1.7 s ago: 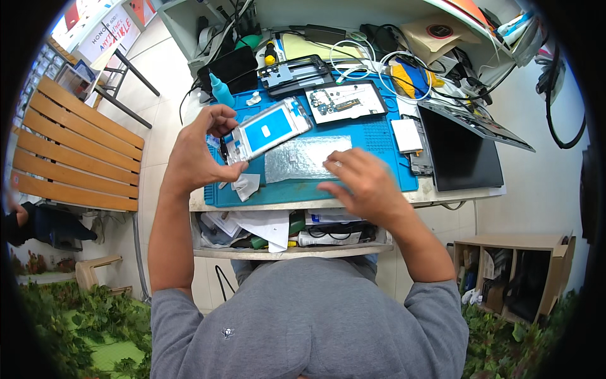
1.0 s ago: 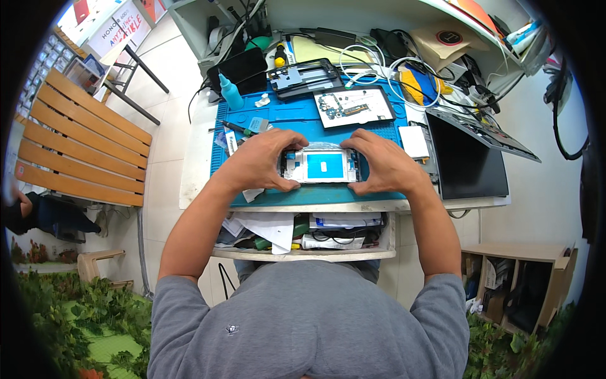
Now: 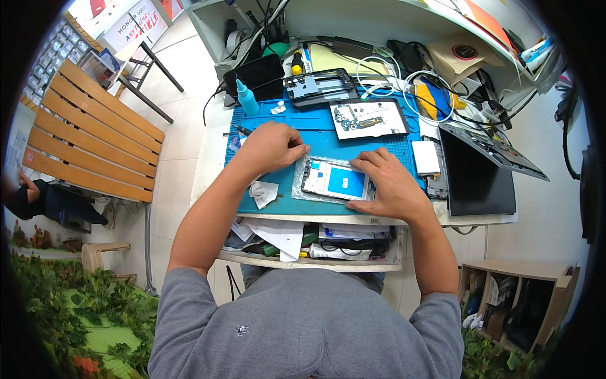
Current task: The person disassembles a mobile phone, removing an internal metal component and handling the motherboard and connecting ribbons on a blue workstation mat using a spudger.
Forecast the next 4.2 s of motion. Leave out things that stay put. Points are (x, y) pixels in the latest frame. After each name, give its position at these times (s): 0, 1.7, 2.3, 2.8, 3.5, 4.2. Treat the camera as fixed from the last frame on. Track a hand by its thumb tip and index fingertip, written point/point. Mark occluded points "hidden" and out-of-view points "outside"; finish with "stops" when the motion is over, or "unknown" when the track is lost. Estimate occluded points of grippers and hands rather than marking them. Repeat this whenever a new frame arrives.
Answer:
tiny phone component: hidden (321, 154) (322, 175) (321, 184) (321, 195) (321, 193)
left hand: (306, 150)/(297, 148) (313, 149)/(319, 151) (318, 175)/(317, 174) (310, 197)/(309, 195) (311, 197)/(310, 191) (311, 197)/(314, 190)
right hand: (352, 204)/(357, 164) (325, 159)/(320, 159) (321, 177)/(329, 179) (337, 196)/(339, 189) (327, 199)/(330, 195) (325, 196)/(330, 194)

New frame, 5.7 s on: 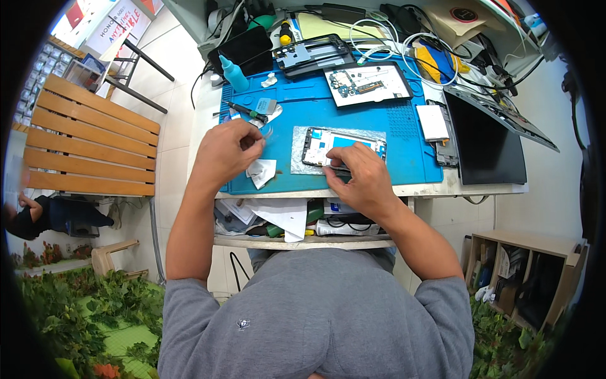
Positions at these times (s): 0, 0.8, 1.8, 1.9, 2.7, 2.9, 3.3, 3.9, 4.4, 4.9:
phone screen frame with blue sticker: (343, 149) (344, 148) (344, 147) (344, 146) (344, 147) (343, 147) (341, 148) (330, 152) (332, 163) (331, 166)
curved metal tweezers: (264, 136) (283, 165) (284, 169) (284, 169) (284, 168) (287, 159) (301, 160) (303, 150) (308, 171) (304, 148)
left hand: (261, 147)/(256, 141) (299, 167)/(305, 159) (298, 169)/(306, 160) (298, 169)/(306, 160) (298, 169)/(306, 161) (298, 164)/(302, 154) (307, 170)/(309, 155) (310, 160)/(314, 145) (304, 164)/(319, 160) (308, 164)/(315, 149)
right hand: (329, 169)/(330, 159) (328, 170)/(331, 159) (327, 174)/(328, 164) (327, 173)/(329, 163) (328, 174)/(331, 163) (330, 173)/(332, 163) (337, 172)/(338, 166) (345, 159)/(346, 150) (342, 167)/(344, 158) (342, 168)/(342, 160)

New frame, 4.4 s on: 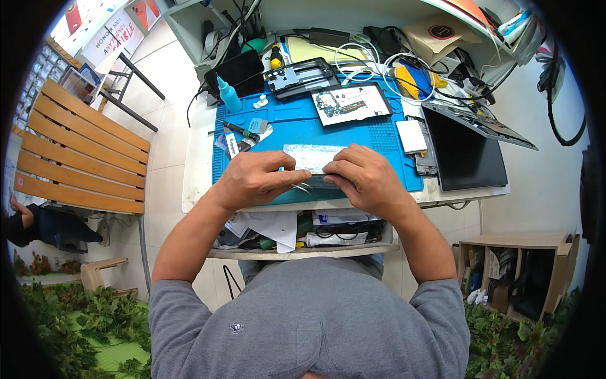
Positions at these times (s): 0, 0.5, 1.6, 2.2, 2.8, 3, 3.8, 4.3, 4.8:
curved metal tweezers: (297, 186) (294, 164) (305, 159) (310, 151) (305, 144) (305, 139) (314, 148) (315, 148) (306, 145)
left hand: (293, 179)/(307, 175) (297, 178)/(304, 165) (300, 174)/(297, 166) (302, 168)/(298, 161) (303, 163)/(298, 159) (303, 155)/(300, 155) (310, 161)/(304, 161) (309, 164)/(304, 162) (303, 162)/(299, 158)
right hand: (328, 181)/(330, 172) (328, 181)/(328, 174) (327, 182)/(327, 173) (332, 175)/(329, 169) (334, 173)/(319, 165) stops

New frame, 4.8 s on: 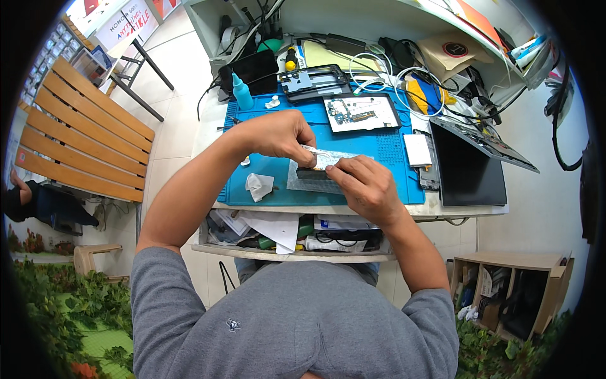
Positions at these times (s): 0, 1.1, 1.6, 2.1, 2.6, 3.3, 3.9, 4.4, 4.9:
phone screen frame with blue sticker: (322, 174) (319, 175) (325, 176) (332, 166) stops
curved metal tweezers: (314, 150) (314, 153) (301, 160) (297, 185) (276, 181) (300, 163) (300, 166) (300, 167) (258, 163)
left hand: (310, 166)/(306, 162) (310, 167)/(306, 164) (303, 177)/(305, 166) (294, 189)/(302, 176) (290, 166)/(294, 156) (309, 172)/(302, 164) (310, 177)/(305, 169) (309, 174)/(303, 165) (260, 176)/(260, 161)
right hand: (341, 180)/(329, 168) (342, 179)/(324, 168) (341, 180)/(332, 169) (335, 189)/(328, 181) (325, 192)/(327, 188) (319, 189)/(328, 189) (320, 189)/(329, 189) (321, 190)/(327, 189) (340, 182)/(342, 176)

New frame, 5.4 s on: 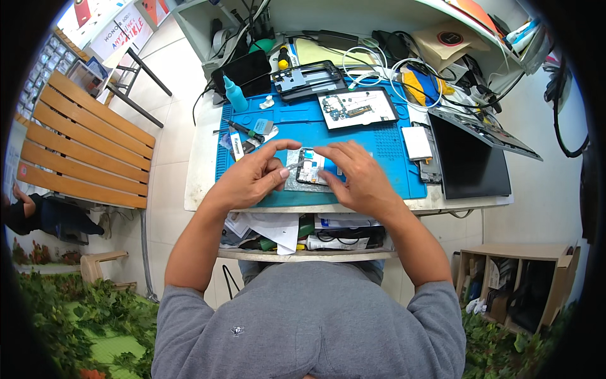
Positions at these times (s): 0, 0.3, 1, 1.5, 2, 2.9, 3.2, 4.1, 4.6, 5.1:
curved metal tweezers: (291, 167) (280, 165) (281, 173) (283, 179) (284, 179) (283, 167) (264, 166) (238, 161) stops
grey metal phone chassis: (430, 168) (430, 168) (430, 168) (430, 168) (430, 168) (430, 168) (430, 168) (430, 168) (431, 161) (430, 150)
left hand: (286, 172)/(295, 161) (293, 179)/(311, 161) (289, 176)/(300, 167) (290, 179)/(301, 172) (291, 178)/(302, 172) (295, 168)/(302, 162) (282, 160)/(287, 154) (255, 149)/(257, 145) (253, 152)/(253, 148) (257, 150)/(258, 146)
right hand: (322, 172)/(319, 160) (319, 166)/(314, 156) (327, 191)/(326, 159) (329, 188)/(328, 161) (329, 189)/(328, 163) (330, 189)/(330, 161) (331, 189)/(332, 159) (420, 130)/(420, 123) (417, 170)/(433, 164) (410, 169)/(420, 165)

